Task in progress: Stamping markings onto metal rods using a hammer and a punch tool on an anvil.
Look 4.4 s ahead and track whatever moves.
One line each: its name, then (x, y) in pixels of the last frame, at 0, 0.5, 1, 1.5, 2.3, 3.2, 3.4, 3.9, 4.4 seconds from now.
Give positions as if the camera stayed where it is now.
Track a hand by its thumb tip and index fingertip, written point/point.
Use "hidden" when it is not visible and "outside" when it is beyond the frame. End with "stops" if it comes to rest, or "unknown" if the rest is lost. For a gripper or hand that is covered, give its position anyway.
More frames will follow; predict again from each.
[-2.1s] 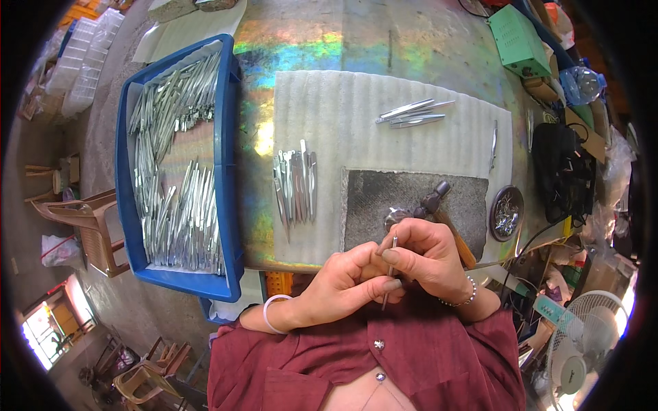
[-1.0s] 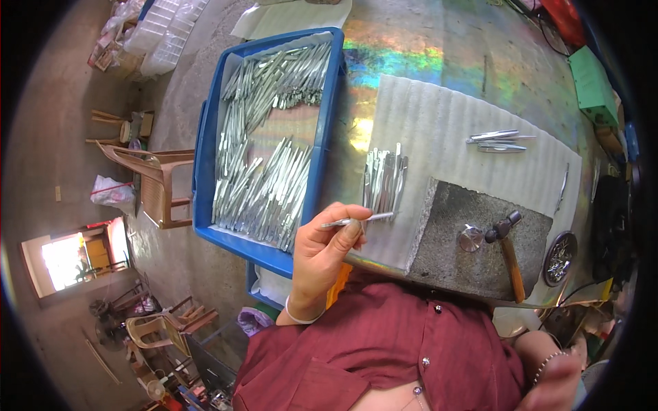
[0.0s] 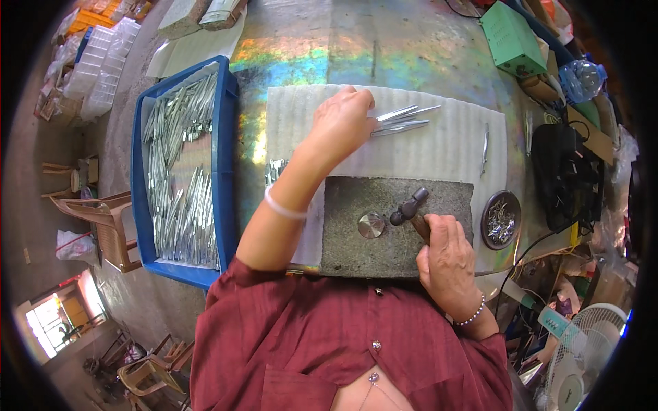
ball-peen hammer with wooden handle: (422, 226) (439, 240) (516, 223) (511, 210) (497, 231) (430, 241) (426, 250) (425, 247) (412, 238)
slim silver metal rod: hidden (380, 110) (340, 162) (339, 236) (320, 232) (348, 231) (352, 231) (357, 232) (334, 228)
tiny metal pin: hidden hidden hidden hidden (476, 241) (388, 258) (382, 257) (381, 251) hidden
left hand: (369, 119)/(363, 109) (372, 117)/(362, 115) (321, 163)/(316, 157) (332, 240)/(336, 236) (341, 240)/(347, 232) (353, 237)/(364, 231) (353, 238)/(365, 231) (354, 235)/(368, 232) (335, 227)/(345, 227)
right hand: (430, 249)/(431, 216) (440, 252)/(445, 225) (507, 222)/(512, 217) (505, 215)/(508, 217) (484, 237)/(484, 237) (394, 256)/(403, 250) (389, 258)/(398, 253) (384, 255)/(387, 249) (385, 250)/(398, 226)

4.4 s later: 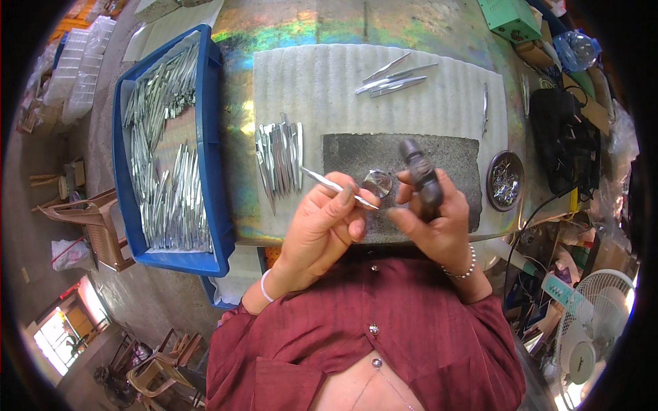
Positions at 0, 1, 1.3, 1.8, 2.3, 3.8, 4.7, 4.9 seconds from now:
ball-peen hammer with wooden handle: (425, 197) (431, 194) (431, 195) (414, 260) (457, 232) (447, 273) (435, 173) (435, 173)
slim silver metal rod: (339, 189) (341, 191) (348, 196) (388, 211) (390, 205) (393, 203) (367, 154) (377, 156)
left hand: (341, 187)/(352, 187) (366, 191)/(370, 187) (368, 192)/(373, 186) (382, 215)/(387, 196) (377, 205)/(384, 193) (371, 200)/(383, 195) (388, 178)/(390, 165) (400, 187)/(395, 156)
right hand: (396, 212)/(408, 184) (412, 206)/(410, 177) (409, 207)/(411, 177) (397, 256)/(400, 233) (439, 248)/(444, 210) (465, 269)/(462, 234) (494, 116)/(500, 104) (491, 104)/(495, 89)

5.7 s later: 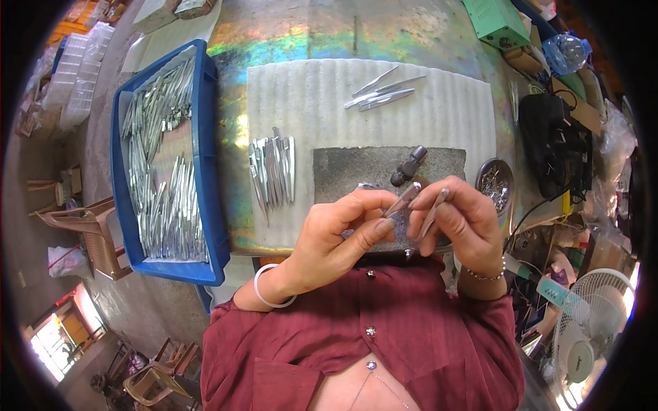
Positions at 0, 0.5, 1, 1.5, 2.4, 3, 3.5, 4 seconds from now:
slim silver metal rod: (397, 206) (387, 226) (384, 232) (387, 238) (415, 244) (429, 251) (409, 239) (401, 230)
pointed silver metal tool: (432, 216) (402, 228) (401, 227) (371, 242) (407, 257) (442, 258) (407, 250) (399, 236)
left hand: (382, 230)/(391, 203) (382, 236)/(388, 220) (386, 242)/(391, 227) (395, 236)/(392, 236) (438, 229)/(424, 238) (450, 233)/(432, 246) (428, 210)/(415, 229) (419, 197)/(405, 221)
right hand: (433, 213)/(420, 205) (400, 228)/(407, 213) (390, 237)/(400, 221) (401, 199)/(410, 208) (443, 191)/(443, 207) (456, 207)/(454, 218) (438, 185)/(437, 201) (428, 177)/(430, 195)

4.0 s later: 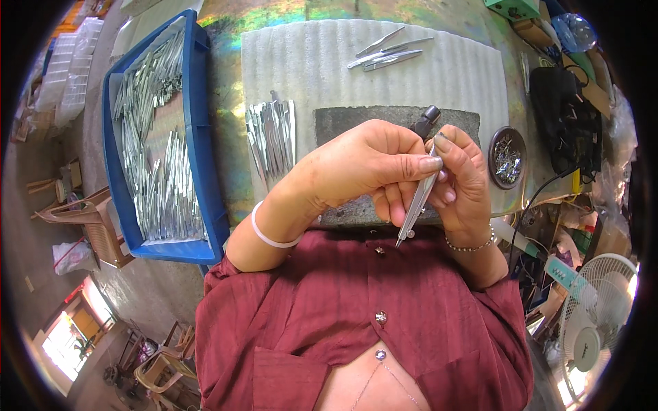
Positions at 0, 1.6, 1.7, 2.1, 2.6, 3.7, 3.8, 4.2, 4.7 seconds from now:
slim silver metal rod: (417, 195) (437, 167) (437, 166) (440, 155) (374, 121) (375, 215) (374, 215) (371, 204) (375, 203)
pointed silver metal tool: (424, 196) (439, 171) (439, 170) (442, 159) (489, 97) (480, 75) stops
left hand: (438, 158)/(421, 185) (463, 141)/(440, 162) (463, 140)/(440, 160) (466, 127)/(444, 148) (381, 120)/(379, 111) (376, 231)/(369, 222) (376, 228)/(370, 223) (375, 220)/(373, 214) (378, 219)/(378, 211)
right hand: (445, 138)/(447, 158) (460, 118)/(464, 137) (460, 116)/(465, 136) (463, 107)/(466, 122) (488, 57)/(487, 64) (372, 186)/(372, 184) (371, 183)/(373, 183) (370, 174)/(369, 174) (374, 173)/(371, 174)

